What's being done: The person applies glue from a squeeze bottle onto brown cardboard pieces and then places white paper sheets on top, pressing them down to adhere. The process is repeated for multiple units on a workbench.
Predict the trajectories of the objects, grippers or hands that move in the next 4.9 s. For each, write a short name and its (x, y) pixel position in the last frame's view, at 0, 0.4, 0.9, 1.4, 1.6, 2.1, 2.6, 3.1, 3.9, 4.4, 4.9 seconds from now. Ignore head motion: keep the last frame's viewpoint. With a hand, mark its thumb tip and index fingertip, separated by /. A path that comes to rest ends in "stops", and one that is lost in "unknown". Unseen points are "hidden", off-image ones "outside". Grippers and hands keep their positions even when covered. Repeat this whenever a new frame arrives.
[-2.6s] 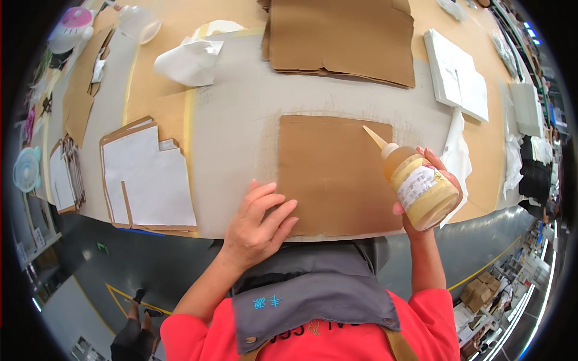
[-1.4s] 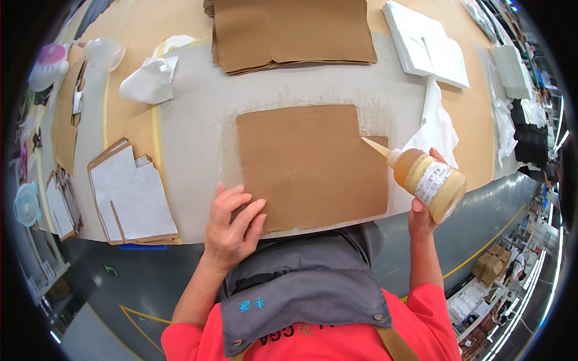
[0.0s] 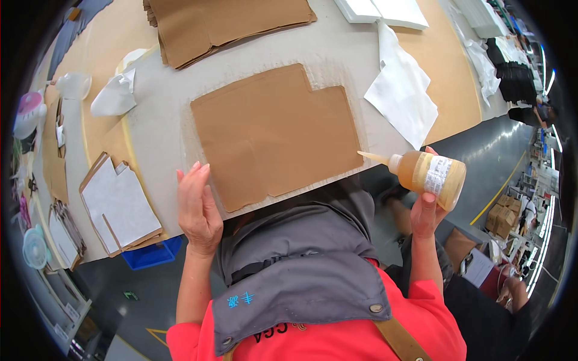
glue squeeze bottle: (428, 175) (429, 178) (405, 179) (371, 182) (383, 153) (331, 154) (348, 141) (359, 154) (407, 133) (345, 116) (351, 151)
left hand: (201, 187)/(206, 167) (202, 186)/(207, 168) (204, 186)/(210, 168) (208, 183)/(214, 165) stops
right hand: (429, 195)/(444, 155) (438, 193)/(444, 164) (420, 192)/(413, 163) (382, 203)/(382, 158) (415, 158)/(374, 136) (301, 210)/(337, 120) (326, 182)/(359, 104) (345, 191)/(366, 116) (440, 152)/(406, 109) (351, 140)/(355, 89) (355, 181)/(358, 116)

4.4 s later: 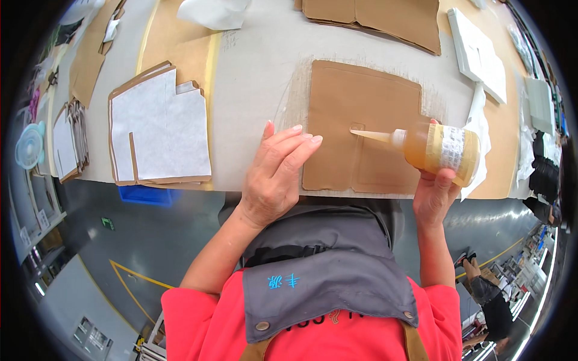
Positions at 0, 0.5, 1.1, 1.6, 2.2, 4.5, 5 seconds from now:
glue squeeze bottle: (438, 149) (430, 179) (405, 189) (434, 97) (419, 92) (514, 153) (514, 153)
white notched paper sheet: (479, 132) (479, 132) (479, 132) (479, 132) (479, 132) (461, 145) (487, 164)
right hand: (449, 174)/(452, 131) (440, 209)/(445, 154) (408, 225)/(418, 158) (456, 117)/(436, 82) (436, 102)/(417, 78) (478, 95)/(477, 98) (514, 166)/(515, 153)

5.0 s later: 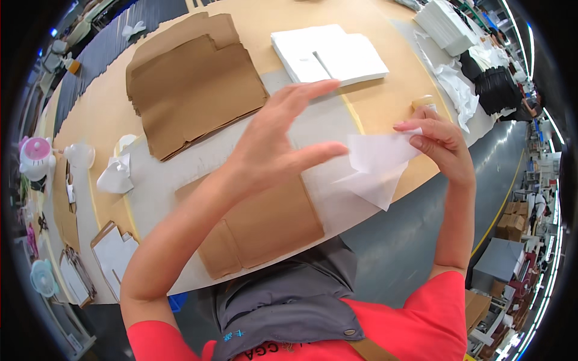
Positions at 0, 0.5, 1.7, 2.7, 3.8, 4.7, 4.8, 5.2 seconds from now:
white notched paper sheet: (377, 164) (380, 189) (235, 240) (247, 216) stops
left hand: (334, 147)/(334, 89) (381, 179)/(380, 171) (167, 261)/(179, 236) (193, 220)/(202, 201) (197, 216)/(204, 200) (198, 222)/(208, 206) (198, 223)/(207, 207) (202, 236)/(206, 216)
right hand: (407, 142)/(396, 129) (417, 165)/(408, 144) (290, 241)/(286, 228) (298, 211)/(299, 192) (298, 208)/(300, 191) stops

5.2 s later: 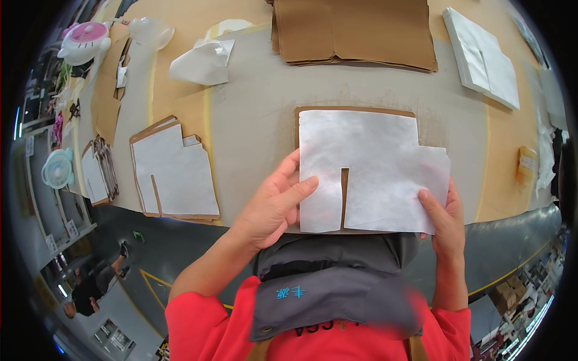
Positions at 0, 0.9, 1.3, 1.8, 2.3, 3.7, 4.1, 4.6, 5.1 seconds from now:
left hand: (318, 177)/(315, 149) (314, 219)/(321, 197) (313, 219)/(321, 200) (311, 222)/(319, 203) (292, 236)/(307, 214) (400, 198)/(421, 185) (385, 208)/(411, 203) (302, 222)/(326, 215) (330, 168)/(349, 141)
right hand: (423, 189)/(425, 167) (424, 188)/(425, 166) (424, 188)/(424, 169) (423, 189)/(424, 170) (423, 190)/(425, 168) (440, 205)/(450, 184) (439, 214)/(452, 193) (383, 232)/(382, 216) (365, 191)/(378, 148)

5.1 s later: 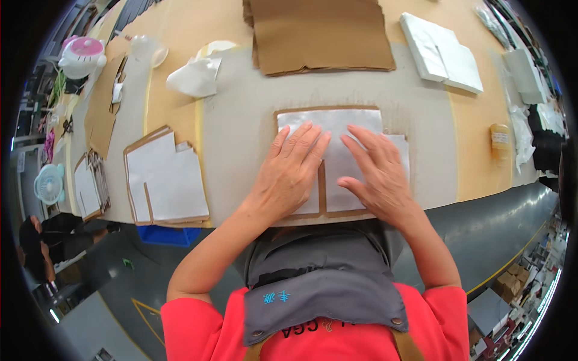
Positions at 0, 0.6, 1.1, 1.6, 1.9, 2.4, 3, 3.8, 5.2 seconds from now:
brown notched cardboard piece: (340, 163) (340, 163) (340, 163) (340, 163) (340, 163) (340, 163) (346, 158) (163, 182) (166, 178)
white notched paper sheet: (340, 163) (340, 163) (340, 163) (340, 163) (340, 163) (340, 163) (347, 158) (163, 182) (166, 179)
brown notched cardboard piece: (320, 30) (320, 30) (320, 30) (320, 30) (320, 30) (320, 30) (320, 30) (320, 30) (431, 32)
left hand: (309, 164)/(324, 138) (304, 171)/(287, 129) (324, 213)/(317, 163) (326, 230)/(325, 176) (305, 189)/(287, 136) (386, 223)/(403, 172) (327, 235)/(331, 183) (132, 197)/(122, 184) (375, 63)/(392, 31)
right hand: (343, 182)/(350, 141) (371, 172)/(400, 130) (381, 161)/(398, 119) (374, 115)/(374, 98) (370, 112)/(377, 99) (369, 113)/(375, 106) (382, 129)/(396, 121) (183, 136)/(194, 126) (415, 48)/(425, 29)

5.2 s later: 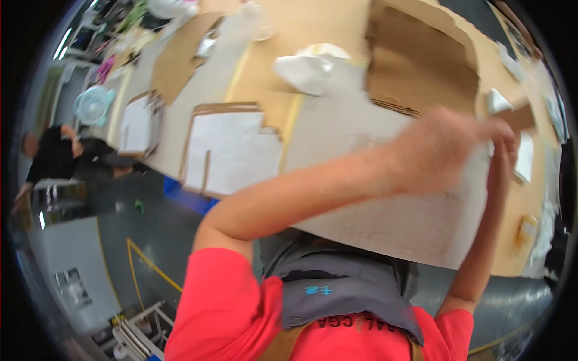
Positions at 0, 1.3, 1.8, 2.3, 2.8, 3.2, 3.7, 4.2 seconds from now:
glue squeeze bottle: (527, 230) (532, 231) (491, 218) (429, 177) (448, 193) (475, 210) (487, 213) (489, 238)
brown notched cardboard piece: (510, 120) (402, 197) (398, 194) stops
left hand: (471, 141)/(493, 123) (411, 228)/(429, 193) (352, 206)/(355, 187) (354, 209)/(354, 197) (354, 209)/(355, 197) (367, 232)/(368, 218) (372, 239)/(374, 226) (374, 245)/(378, 232)
right hand: (493, 127)/(504, 110) (538, 219)/(534, 215) (503, 249)/(501, 206) (401, 206)/(449, 153) (415, 219)/(468, 175) (457, 225)/(493, 193) (485, 223)/(503, 200) (483, 248)/(505, 225)

